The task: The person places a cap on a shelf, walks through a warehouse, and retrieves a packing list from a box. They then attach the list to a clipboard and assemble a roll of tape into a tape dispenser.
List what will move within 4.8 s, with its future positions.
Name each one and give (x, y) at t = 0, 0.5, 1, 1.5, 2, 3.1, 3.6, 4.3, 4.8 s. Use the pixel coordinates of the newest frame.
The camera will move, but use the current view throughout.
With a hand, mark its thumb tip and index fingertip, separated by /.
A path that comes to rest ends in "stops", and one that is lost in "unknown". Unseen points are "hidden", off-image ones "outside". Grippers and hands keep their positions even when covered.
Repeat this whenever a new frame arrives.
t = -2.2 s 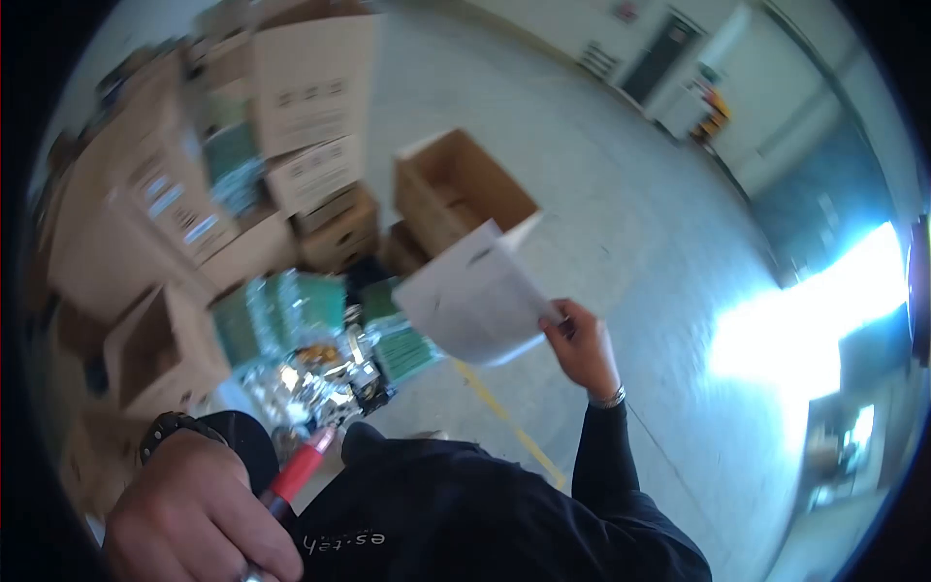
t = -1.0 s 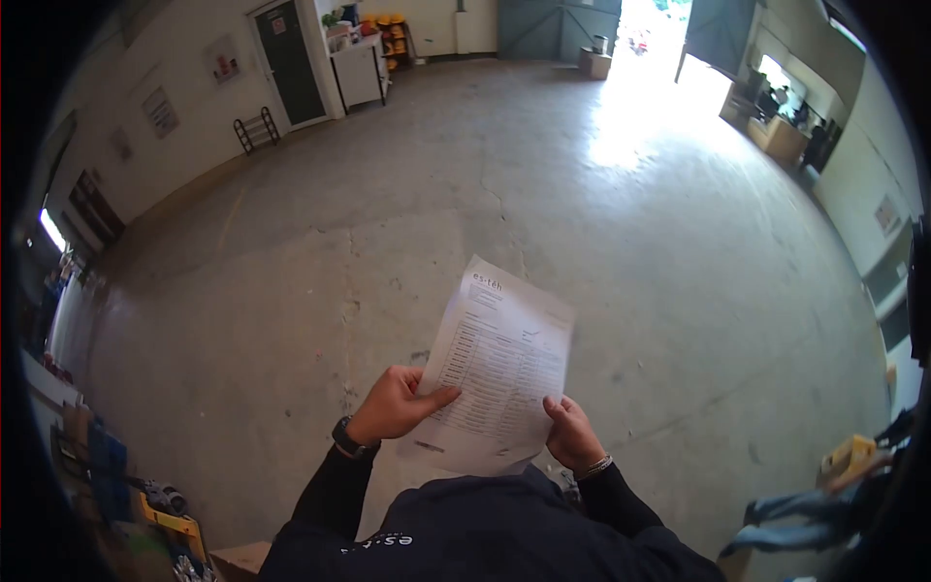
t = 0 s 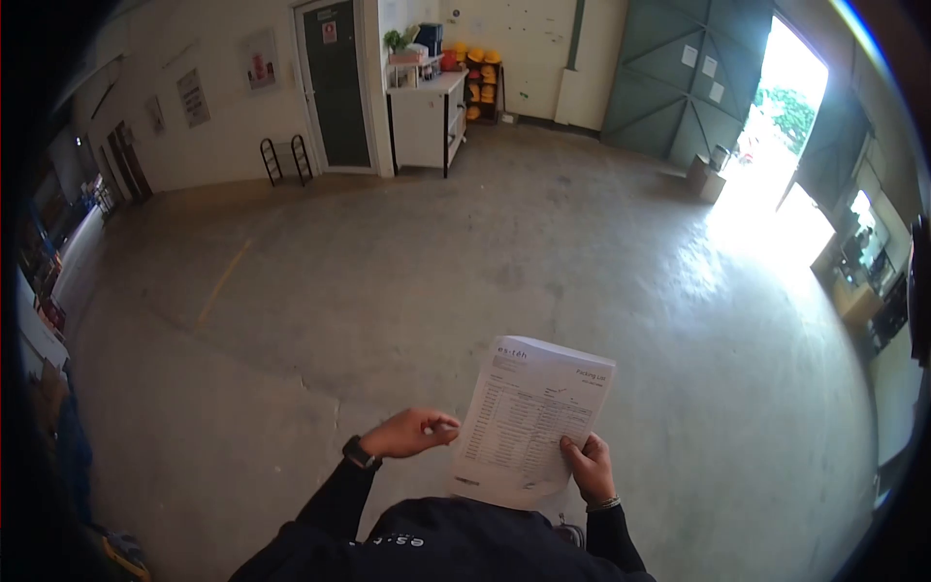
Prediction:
white printed packing list: (531, 422) (530, 231) (535, 150) (507, 87) (492, 70) (459, 67) stops
red pen: hidden hidden (463, 150) (464, 109) (477, 76) hidden hidden hidden hidden
red clipboard: hidden hidden hidden hidden (475, 39) (448, 51) (456, 42) (448, 52) (448, 52)
left hand: (454, 437)/(454, 427) (441, 247)/(423, 250) (474, 139)/(462, 140) (469, 102)/(465, 106) (479, 72)/(480, 76) (460, 64)/(460, 66) (466, 65)/(467, 66) stops
right hand: (564, 439)/(559, 432) (552, 233)/(551, 236) (548, 150)/(548, 152) (508, 86)/(509, 88) (502, 67)/(501, 69) (442, 49)/(439, 47) (454, 41)/(451, 42) (442, 45)/(439, 46) (440, 47)/(438, 47)

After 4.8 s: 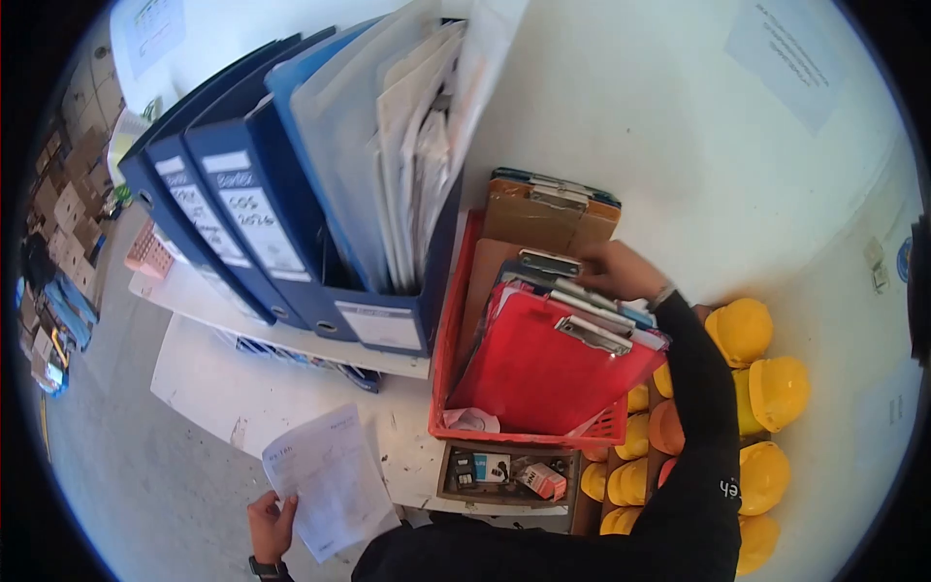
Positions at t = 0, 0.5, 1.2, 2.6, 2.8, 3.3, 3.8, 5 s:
white printed packing list: (329, 480) (253, 464) (167, 492) (230, 429) (238, 429) (219, 425) (228, 412) (219, 411)
brown wooden clipboard: (502, 276) (653, 259) (250, 469) (245, 426) (239, 423) (249, 422) (247, 413) (235, 411)
left hand: (293, 499)/(288, 503) (219, 489)/(223, 481) (147, 501)/(151, 491) (206, 449)/(201, 451) (191, 405)/(185, 401) (212, 397)/(207, 400) stops
right hand: (575, 280)/(589, 267) (883, 331)/(896, 292) (208, 419)/(212, 401) (263, 403)/(266, 404) (265, 394)/(267, 393) (228, 424)/(224, 385) (230, 459)/(222, 425) (220, 447)/(212, 420)

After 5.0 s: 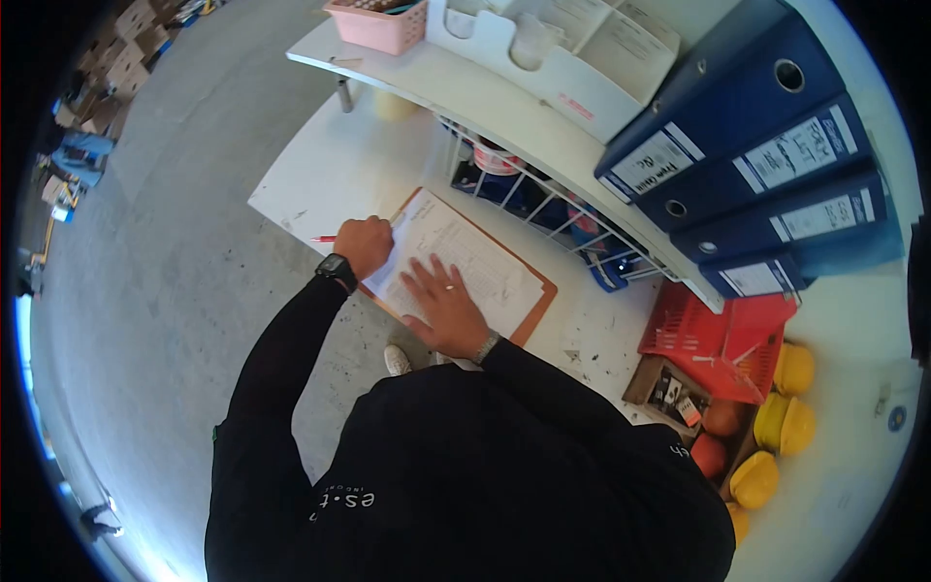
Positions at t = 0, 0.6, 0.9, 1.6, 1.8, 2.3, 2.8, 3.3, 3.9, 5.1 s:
white printed packing list: (458, 271) (463, 280) (461, 280) (455, 282) (452, 284) stops
red pen: (329, 239) (327, 241) (328, 241) (330, 243) (327, 248) (367, 212) (418, 172) hidden hidden hidden
brown wooden clipboard: (461, 272) (460, 284) (457, 283) (457, 284) (456, 285) (437, 286) stops
white wire basket: (538, 204) (538, 204) (538, 204) (538, 204) (538, 204) (546, 208) (544, 236) (559, 256) (551, 234) (545, 204)
red and white FRAGILE tape roll: (496, 157) (496, 157) (496, 157) (496, 157) (496, 157) (496, 157) (511, 168) (530, 183) (262, 210) (471, 290)
red tape dispenser: hidden hidden hidden hidden hidden hidden (458, 145) (555, 198) (329, 163) (514, 290)
left hand: (387, 237)/(379, 236) (388, 238)/(379, 237) (388, 238)/(379, 238) (390, 238)/(379, 240) (391, 239)/(379, 239) (385, 201)/(376, 186) (498, 192)/(489, 182) (537, 196)/(508, 170) (249, 223)/(244, 219) (454, 334)/(464, 316)
right hand: (416, 316)/(415, 277) (516, 300)/(534, 299) (521, 299)/(539, 293) (486, 339)/(510, 310) (489, 335)/(513, 306) (579, 221)/(576, 215) (553, 261)/(545, 255) (549, 264)/(545, 257) (490, 300)/(505, 260) (529, 304)/(533, 281)

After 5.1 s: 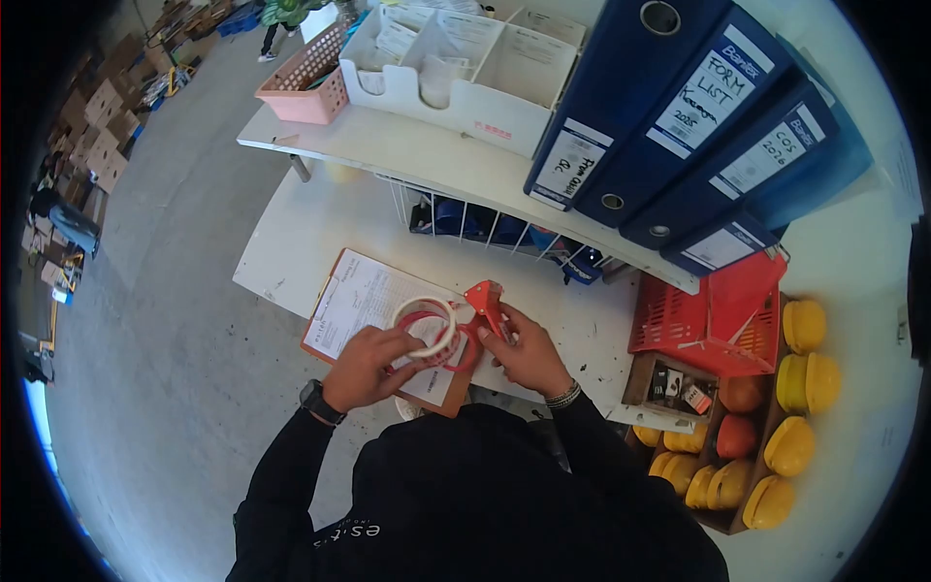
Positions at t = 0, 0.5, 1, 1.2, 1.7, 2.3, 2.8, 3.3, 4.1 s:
white wire basket: (495, 230) (495, 230) (495, 230) (495, 230) (505, 234) (480, 261) (475, 262) (464, 259) (467, 262)
red and white FRAGILE tape roll: (425, 329) (396, 318) (302, 258) (284, 261) stops
red tape dispenser: (477, 320) (500, 352) (556, 348) (546, 354) (576, 352) (636, 326) (555, 291) (502, 323) (502, 323)
orange tape dispenser: hidden hidden hidden hidden hidden (512, 228) (512, 228) (510, 234) (511, 257)
left hand: (419, 372)/(424, 354) (362, 352)/(379, 339) (291, 287)/(298, 271) (278, 282)/(280, 267) (528, 235)/(513, 212) (467, 267)/(460, 292) (460, 278)/(451, 298) stops
right hand: (484, 332)/(491, 308) (523, 355)/(521, 327) (590, 340)/(583, 331) (585, 343)/(579, 332) (607, 349)/(601, 333) (610, 365)/(646, 300) (555, 278)/(554, 255) (529, 258)/(535, 226) (543, 307)/(535, 257)

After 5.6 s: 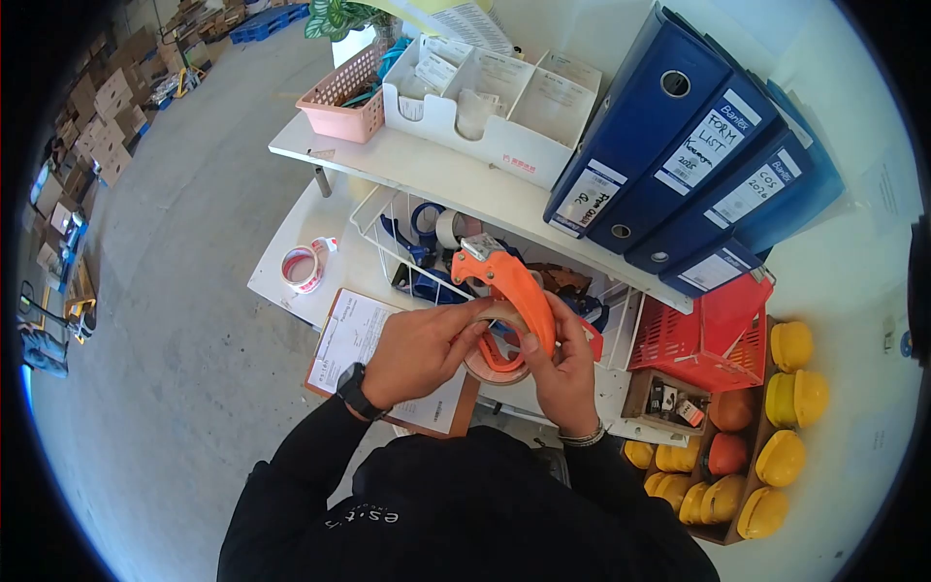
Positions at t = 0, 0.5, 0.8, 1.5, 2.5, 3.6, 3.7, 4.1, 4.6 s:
red pen: hidden hidden hidden hidden hidden (306, 332) (301, 329) (296, 350) (221, 405)
red and white FRAGILE tape roll: (303, 269) (303, 269) (303, 269) (311, 255) (350, 293) (374, 301) (376, 300) (376, 294) (392, 283)
orange tape dispenser: (509, 303) (592, 297) (594, 304) (471, 347) (394, 311) (416, 332) (416, 331) (423, 323) (432, 310)
clear tan tape roll: (498, 346) (461, 243) (438, 257) stops
left hand: (482, 328)/(486, 303) (453, 237)/(435, 248) (418, 246)/(400, 241) (307, 245)/(304, 249) (313, 284)/(335, 272) (361, 303)/(352, 282) (358, 305)/(355, 285) (359, 341)/(363, 321) (261, 331)/(210, 306)
right hand: (524, 341)/(546, 295) (619, 326)/(628, 295) (625, 334)/(620, 303) (469, 402)/(483, 341) (382, 344)/(413, 285) (385, 360)/(425, 299) (391, 354)/(430, 297) (401, 349)/(431, 286) (433, 346)/(455, 297)

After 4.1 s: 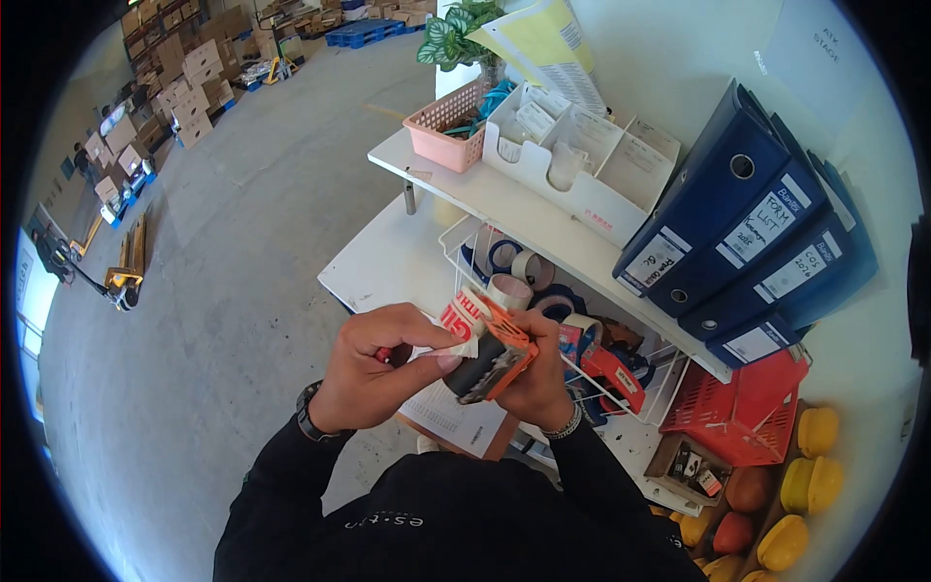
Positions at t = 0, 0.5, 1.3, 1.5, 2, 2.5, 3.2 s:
white printed packing list: (451, 416) (451, 416) (420, 378) (367, 364) (240, 360) (182, 250) (157, 185)
red pen: (386, 355) (295, 388) (389, 450) (346, 439) hidden hidden hidden
brown wooden clipboard: (457, 419) (457, 419) (423, 382) (372, 369) (239, 364) (181, 252) (157, 185)
white wire basket: (564, 320) (564, 320) (574, 307) (550, 266) (550, 266) hidden hidden
red and white FRAGILE tape roll: (465, 320) (470, 311) (533, 313) (483, 365) (280, 291) (219, 229) (170, 164)
orange tape dispenser: (498, 354) (503, 344) (556, 322) (496, 348) (283, 259) (215, 212) (175, 148)
left hand: (448, 358)/(455, 342) (350, 330)/(306, 296) (389, 399)/(397, 402) (337, 394)/(348, 395) (211, 366)/(218, 376) (152, 259)/(162, 263) (134, 192)/(141, 191)
right hand: (470, 373)/(512, 321) (496, 376)/(526, 335) (561, 340)/(571, 314) (495, 368)/(498, 338) (284, 287)/(275, 285) (217, 222)/(209, 236) (170, 161)/(170, 165)

